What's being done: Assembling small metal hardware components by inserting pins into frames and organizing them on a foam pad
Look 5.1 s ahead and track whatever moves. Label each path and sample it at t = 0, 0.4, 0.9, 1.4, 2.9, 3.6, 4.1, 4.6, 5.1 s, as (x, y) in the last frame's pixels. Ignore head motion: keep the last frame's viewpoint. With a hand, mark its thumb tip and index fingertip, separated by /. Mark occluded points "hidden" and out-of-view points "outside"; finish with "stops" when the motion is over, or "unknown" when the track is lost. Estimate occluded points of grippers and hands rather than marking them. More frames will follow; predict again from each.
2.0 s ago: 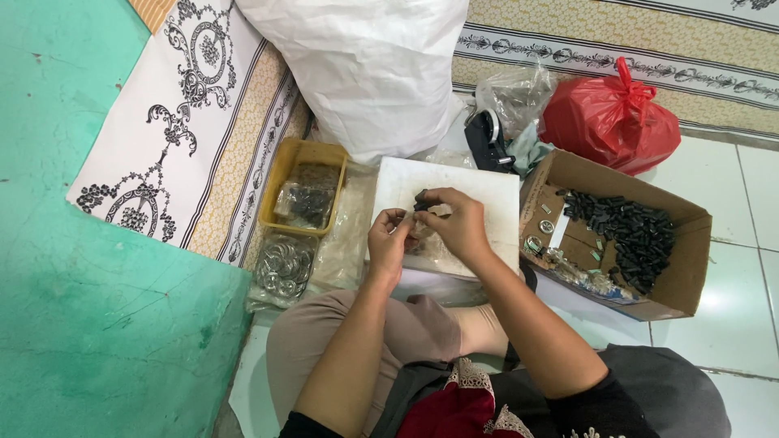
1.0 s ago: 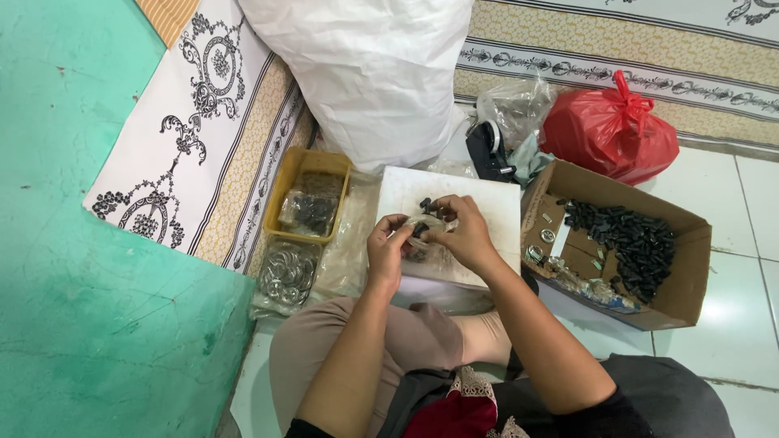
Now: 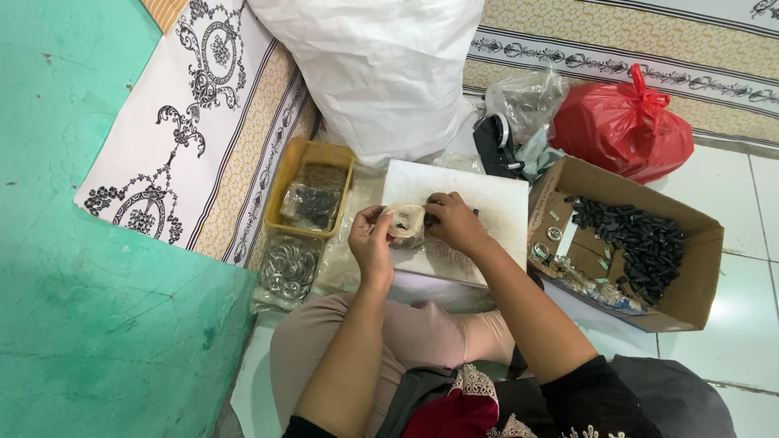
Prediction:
small clear plastic bag: (405, 225) (412, 222) (411, 220) (405, 223) (406, 226) (406, 223) (436, 229) (431, 228) (430, 227)
bunch of small black parts: (432, 219) (437, 222) (446, 202) (416, 213) hidden hidden hidden hidden hidden
bunch of small black parts: hidden hidden hidden hidden (433, 221) (420, 208) hidden hidden hidden
left hand: (390, 213)/(385, 210) (398, 212)/(392, 206) (395, 210)/(391, 201) (399, 211)/(395, 200) (388, 214)/(384, 204) (395, 211)/(390, 201) (419, 221)/(415, 206) (413, 215)/(408, 204) (412, 215)/(408, 205)
right hand: (430, 226)/(424, 209) (436, 229)/(431, 217) (441, 214)/(440, 200) (422, 216)/(408, 205) (431, 235)/(427, 221) (421, 218)/(403, 200) (472, 222)/(464, 218) (448, 227)/(444, 220) (446, 240)/(450, 227)

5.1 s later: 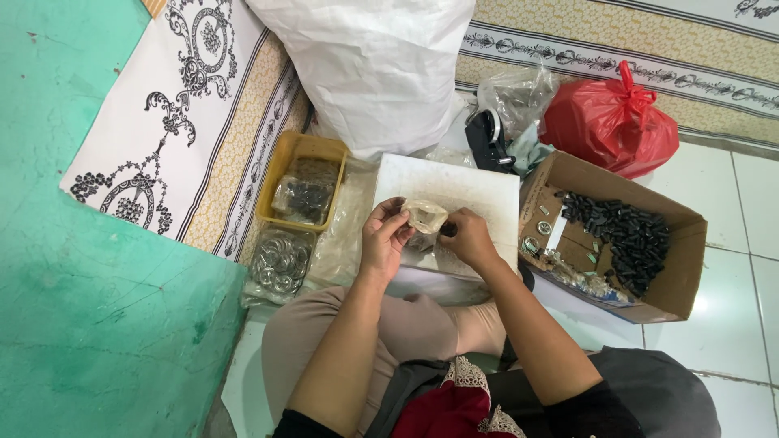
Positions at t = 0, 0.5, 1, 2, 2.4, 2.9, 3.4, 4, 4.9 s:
small clear plastic bag: (424, 224) (420, 228) (420, 232) (468, 253) (490, 253) (461, 258) (481, 246) (453, 244) (465, 250)
bunch of small black parts: (448, 229) (444, 205) (428, 220) hidden hidden hidden hidden hidden hidden
left hand: (407, 212)/(402, 201) (407, 211)/(404, 200) (406, 213)/(404, 201) (447, 238)/(449, 212) (471, 220)/(475, 197) (464, 222)/(470, 200) (492, 258)/(447, 186) (451, 239)/(434, 219) (453, 247)/(450, 224)
right hand: (439, 237)/(443, 224) (433, 216)/(435, 192) (437, 218)/(424, 202) (488, 227)/(483, 199) (492, 242)/(491, 224) (482, 248)/(492, 214) (487, 227)/(487, 222) (525, 218)/(527, 198) (493, 221)/(488, 203)

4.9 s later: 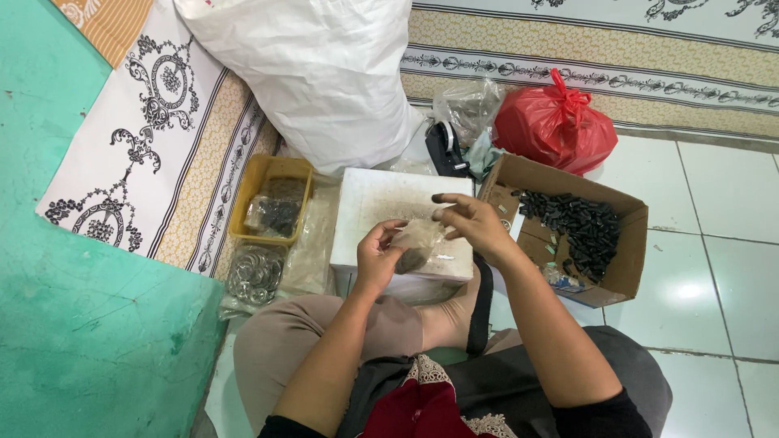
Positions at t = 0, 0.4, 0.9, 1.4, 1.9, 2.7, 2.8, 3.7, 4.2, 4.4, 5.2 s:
small clear plastic bag: (417, 245) (422, 247) (422, 241) (421, 248) (415, 226) (416, 233) (416, 236) (407, 239) (419, 243) stops
left hand: (409, 243)/(404, 222) (404, 245)/(409, 229) (413, 225)/(410, 223) (429, 259)/(418, 223) (397, 199)/(391, 192) (393, 204)/(394, 196) (404, 215)/(392, 189) (399, 217)/(406, 220) (407, 229)/(408, 212) stops
right hand: (436, 214)/(434, 200) (439, 231)/(437, 206) (453, 211)/(442, 187) (425, 238)/(422, 232) (416, 197)/(421, 184) (418, 202)/(421, 189) (419, 213)/(426, 175) (404, 248)/(410, 219) (419, 224)/(424, 219) (460, 169)/(467, 158) (468, 160)/(481, 149)

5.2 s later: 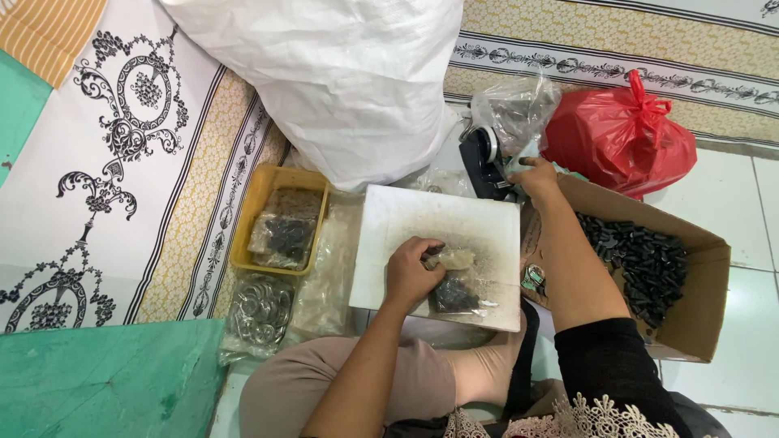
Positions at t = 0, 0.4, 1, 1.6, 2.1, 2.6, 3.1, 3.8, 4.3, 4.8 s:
small clear plastic bag: (454, 283) (454, 282) (453, 282) (449, 280) (451, 280) (452, 272) (451, 260) (431, 231) (297, 196) (296, 201)
strip of clear tape: hidden (503, 185) (476, 236) (452, 263) (452, 262) hidden hidden hidden hidden hidden
left hand: (440, 268)/(442, 247) (440, 268)/(440, 248) (440, 265)/(441, 240) (437, 263)/(438, 234) (439, 264)/(439, 235) (451, 264)/(447, 236) (432, 246)/(419, 247) (423, 238)/(403, 228) (281, 208)/(249, 220) (321, 213)/(298, 207)
right hand: (508, 175)/(523, 162) (510, 187)/(534, 171) (471, 233)/(500, 202) (456, 269)/(473, 234) (450, 268)/(475, 219) (441, 297)/(468, 248) (459, 286)/(462, 275) (441, 242)/(455, 226) (307, 192)/(321, 182) (424, 241)/(429, 223)

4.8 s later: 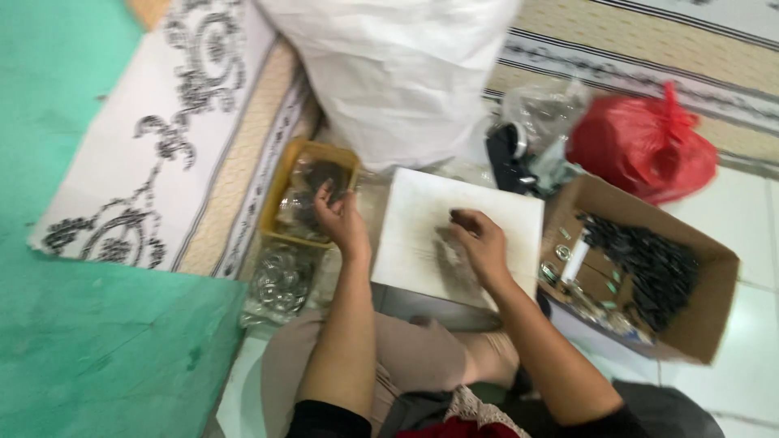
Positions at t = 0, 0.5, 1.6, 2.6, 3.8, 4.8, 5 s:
small black metal component: hidden hidden hidden (577, 295) (548, 323) (455, 254) (449, 247)
left hand: (352, 191)/(329, 184) (478, 265)/(484, 252) (555, 297)/(560, 290) (572, 295)/(579, 288) (537, 326)/(533, 317) (433, 275)/(422, 247) (439, 276)/(431, 243)
right hand: (450, 228)/(456, 211) (632, 311)/(637, 301) (564, 307)/(562, 295) (573, 289)/(577, 275) (546, 325)/(560, 297) (453, 259)/(455, 249) (445, 253)/(451, 242)

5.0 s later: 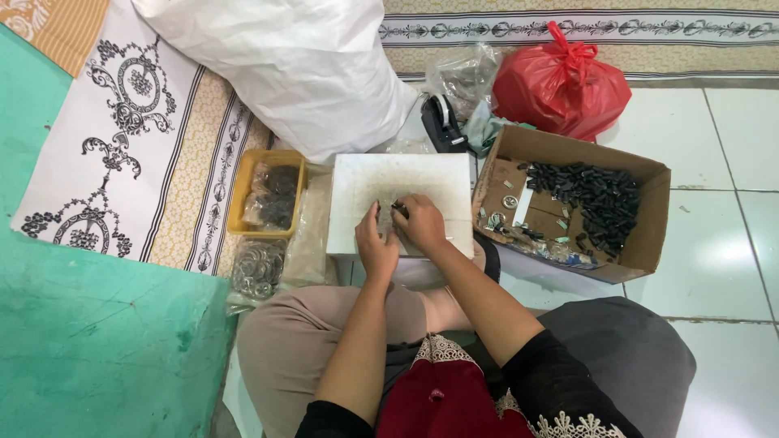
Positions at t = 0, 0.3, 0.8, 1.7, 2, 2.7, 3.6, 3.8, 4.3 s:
small black metal component: hidden hidden hidden hidden (527, 208) (515, 222) (452, 256) (435, 259) (402, 233)
left hand: (388, 231)/(373, 203) (392, 233)/(379, 203) (516, 241)/(524, 235) (515, 229)/(512, 218) (523, 213)/(515, 207) (514, 230)/(508, 215) (449, 259)/(447, 252) (432, 264)/(430, 258) (407, 241)/(404, 234)
right hand: (394, 213)/(399, 203) (400, 221)/(404, 195) (556, 217)/(556, 207) (526, 223)/(528, 222) (531, 210)/(533, 207) (514, 226)/(517, 219) (458, 252)/(457, 247) (437, 259)/(435, 254) (406, 236)/(408, 225)

